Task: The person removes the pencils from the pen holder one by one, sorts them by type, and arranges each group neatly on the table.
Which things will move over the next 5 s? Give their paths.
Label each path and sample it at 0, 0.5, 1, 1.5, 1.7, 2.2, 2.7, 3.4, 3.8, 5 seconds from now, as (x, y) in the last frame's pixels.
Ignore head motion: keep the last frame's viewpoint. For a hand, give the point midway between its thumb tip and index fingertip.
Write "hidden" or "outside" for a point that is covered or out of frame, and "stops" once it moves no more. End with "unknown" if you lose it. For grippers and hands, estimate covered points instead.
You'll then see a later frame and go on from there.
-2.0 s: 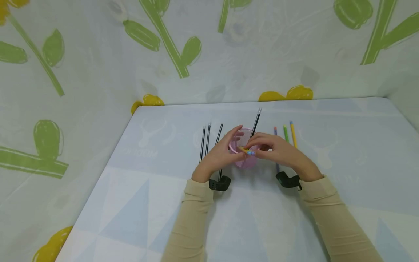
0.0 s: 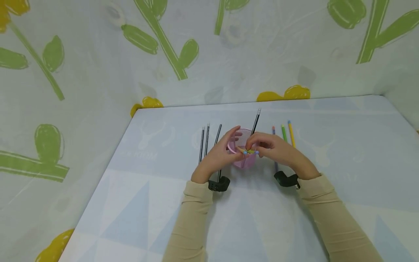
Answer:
yellow pencil with blue eraser: (242, 151) (242, 151) (242, 151) (242, 151) (242, 150) (251, 151) (254, 144) (256, 142) (255, 144) (252, 142)
lime green pencil with purple eraser: (251, 152) (253, 150) (248, 152) (248, 152) (248, 153) (256, 151) (255, 142) (255, 141) (253, 142) (250, 141)
right hand: (250, 148) (251, 149) (250, 147) (251, 143) (245, 148) (247, 154) (252, 138) (257, 132) (255, 135) (255, 131)

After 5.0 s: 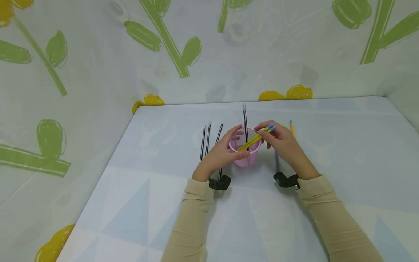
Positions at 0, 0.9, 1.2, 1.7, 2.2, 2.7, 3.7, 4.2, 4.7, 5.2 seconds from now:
yellow pencil with blue eraser: (253, 141) (256, 140) (254, 139) (254, 139) (255, 138) (267, 129) (311, 138) (305, 143) stops
right hand: (257, 130) (260, 126) (256, 130) (255, 130) (260, 130) (273, 120) (311, 120) (306, 133) (305, 130) (292, 121)

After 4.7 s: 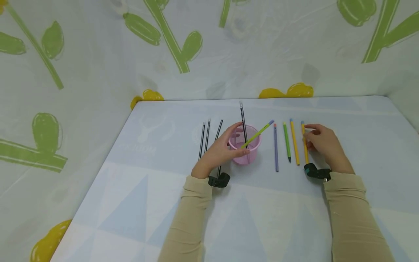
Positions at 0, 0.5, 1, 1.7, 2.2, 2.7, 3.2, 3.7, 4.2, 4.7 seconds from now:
black and white striped pencil: (245, 131) (245, 131) (245, 131) (245, 131) (241, 131) (231, 127) (195, 123) (181, 129) (193, 136) (193, 141)
left hand: (245, 137) (245, 137) (244, 136) (242, 130) (245, 129) (227, 120) (190, 116) (179, 122) (195, 131) (194, 138)
right hand: (306, 129) (293, 119) (257, 134) (245, 137) stops

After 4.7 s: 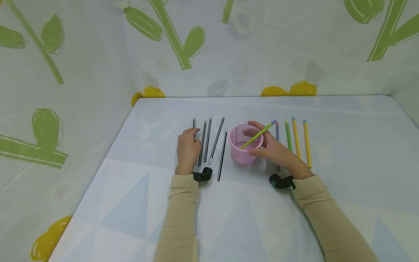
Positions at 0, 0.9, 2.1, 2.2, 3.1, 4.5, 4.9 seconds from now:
lime green pencil with purple eraser: (258, 135) (258, 135) (258, 135) (258, 135) (261, 132) (292, 134) (289, 136)
left hand: (196, 135) (200, 130) (240, 135) stops

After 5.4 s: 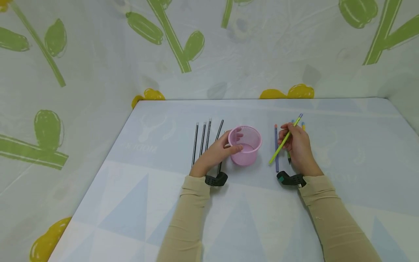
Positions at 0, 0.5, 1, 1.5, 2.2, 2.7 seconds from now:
lime green pencil with purple eraser: (285, 139) (285, 139) (283, 140) (273, 146) (272, 153) (272, 153)
right hand: (285, 125) (284, 126) (281, 124) (275, 126) (263, 141) (263, 142)

